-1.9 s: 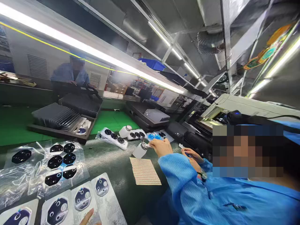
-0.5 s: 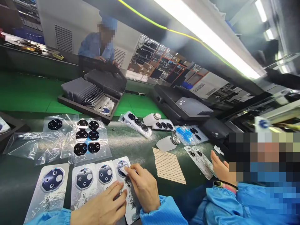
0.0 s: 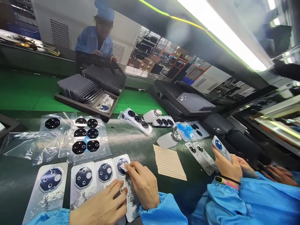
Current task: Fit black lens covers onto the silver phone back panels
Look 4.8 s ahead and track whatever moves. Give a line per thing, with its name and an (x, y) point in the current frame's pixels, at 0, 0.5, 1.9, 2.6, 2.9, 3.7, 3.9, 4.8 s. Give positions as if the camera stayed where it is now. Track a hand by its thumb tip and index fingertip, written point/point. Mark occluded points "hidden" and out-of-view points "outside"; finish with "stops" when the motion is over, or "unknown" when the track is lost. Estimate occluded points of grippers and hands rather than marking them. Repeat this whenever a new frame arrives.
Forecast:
small white cleaning wipe: (124, 167) (124, 168) (129, 172) (118, 175) (109, 178) (109, 179) (108, 178) (104, 175)
left hand: outside/(125, 203) outside/(126, 202) outside/(126, 202) outside/(126, 203) outside/(115, 209) outside/(115, 211) outside/(114, 212) outside/(112, 214)
right hand: (131, 169)/(124, 166) (130, 169)/(124, 166) (136, 174)/(129, 168) (127, 179)/(120, 173) (115, 181)/(110, 175) (116, 181)/(110, 175) (116, 182)/(110, 175) (110, 178)/(104, 172)

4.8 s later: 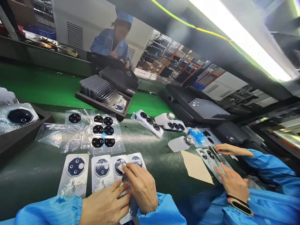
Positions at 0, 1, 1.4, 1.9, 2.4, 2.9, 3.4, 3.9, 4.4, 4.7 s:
small white cleaning wipe: (121, 167) (120, 166) (115, 169) (104, 173) (103, 173) (104, 174) (104, 173) (104, 173) (107, 172) (106, 170)
left hand: outside/(129, 203) outside/(128, 203) outside/(123, 202) outside/(113, 204) stops
right hand: (128, 170)/(121, 165) (127, 168)/(122, 165) (122, 170)/(116, 168) (110, 177)/(105, 171) (110, 178)/(105, 170) (110, 176)/(105, 170) (111, 176)/(105, 170) (111, 174)/(105, 170) (114, 173)/(108, 170) (114, 171)/(108, 168)

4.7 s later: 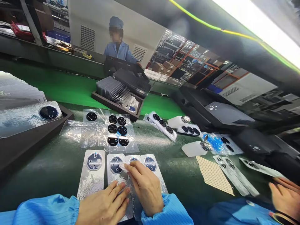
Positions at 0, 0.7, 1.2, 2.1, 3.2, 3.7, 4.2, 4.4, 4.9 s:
small white cleaning wipe: (123, 167) (121, 165) (122, 169) (129, 169) (130, 182) (127, 186) (129, 178) (119, 168) (116, 166)
left hand: outside/(129, 199) outside/(129, 199) outside/(129, 199) outside/(129, 199) (126, 182)/(121, 185) (130, 188)/(123, 188) (129, 205)/(126, 206) (124, 210)/(126, 203) (128, 210)/(126, 203)
right hand: (131, 168)/(124, 165) (129, 164)/(123, 165) (129, 171)/(123, 170) (137, 170)/(130, 168) (133, 182)/(126, 179) (132, 186)/(124, 178) (130, 178)/(126, 179) (125, 167)/(120, 167) (123, 167)/(118, 165)

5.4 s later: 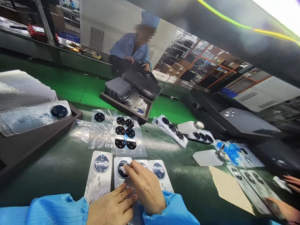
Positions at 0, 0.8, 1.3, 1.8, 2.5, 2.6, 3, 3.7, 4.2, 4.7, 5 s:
small white cleaning wipe: (123, 169) (123, 170) (127, 168) (105, 171) (102, 171) (102, 171) (102, 173) (102, 171) (100, 166) stops
left hand: (135, 216)/(133, 209) (134, 217)/(134, 208) (135, 220)/(132, 209) (121, 214)/(123, 198) (120, 213)/(123, 198) (120, 213)/(123, 199) (119, 214)/(123, 198) (120, 213)/(123, 198) (121, 212)/(124, 198) (119, 210)/(124, 195) (118, 210)/(124, 196)
right hand: (130, 171)/(125, 168) (130, 169)/(125, 168) (132, 167)/(128, 167) (111, 169)/(109, 172) (109, 172)/(105, 174) (110, 172)/(105, 174) (110, 173)/(105, 176) (110, 171)/(107, 175) (107, 165)/(105, 170) (106, 168)/(102, 169) (107, 166)/(102, 170)

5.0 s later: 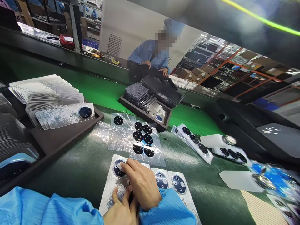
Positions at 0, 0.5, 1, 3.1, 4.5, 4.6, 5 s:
small white cleaning wipe: (120, 166) (120, 167) (121, 167) (183, 149) stops
silver phone back panel: (184, 200) (184, 200) (184, 200) (184, 200) (184, 200) (193, 212) (201, 218)
clear protective film with blue tab: hidden hidden hidden (185, 183) (185, 184) (193, 190) (194, 191)
right hand: (126, 168)/(122, 171) (126, 168)/(122, 171) (126, 168)/(123, 172) (196, 181)/(188, 178) (190, 185)/(188, 190) (197, 195)/(196, 199) (196, 185)/(195, 186)

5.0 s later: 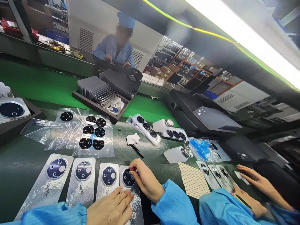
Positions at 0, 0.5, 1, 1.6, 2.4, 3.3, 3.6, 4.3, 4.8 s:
silver phone back panel: (132, 198) (132, 198) (132, 198) (128, 205) (125, 198) (125, 198) (125, 198) (125, 198) hidden
clear protective film with blue tab: (128, 177) (128, 177) (126, 177) (109, 210) hidden hidden hidden hidden hidden
left hand: outside/(130, 205) outside/(131, 206) outside/(129, 208) (117, 214)/(123, 216) (112, 217)/(118, 206) (111, 218)/(117, 209) (111, 213)/(120, 212) (80, 219)/(95, 212) (77, 216)/(95, 209)
right hand: (133, 170)/(131, 171) (132, 177)/(130, 172) (124, 169)/(126, 163) (118, 181)/(113, 183) (114, 170)/(110, 168) (110, 182)/(104, 185) outside/(110, 224) (93, 167)/(83, 167) (86, 163)/(82, 163)

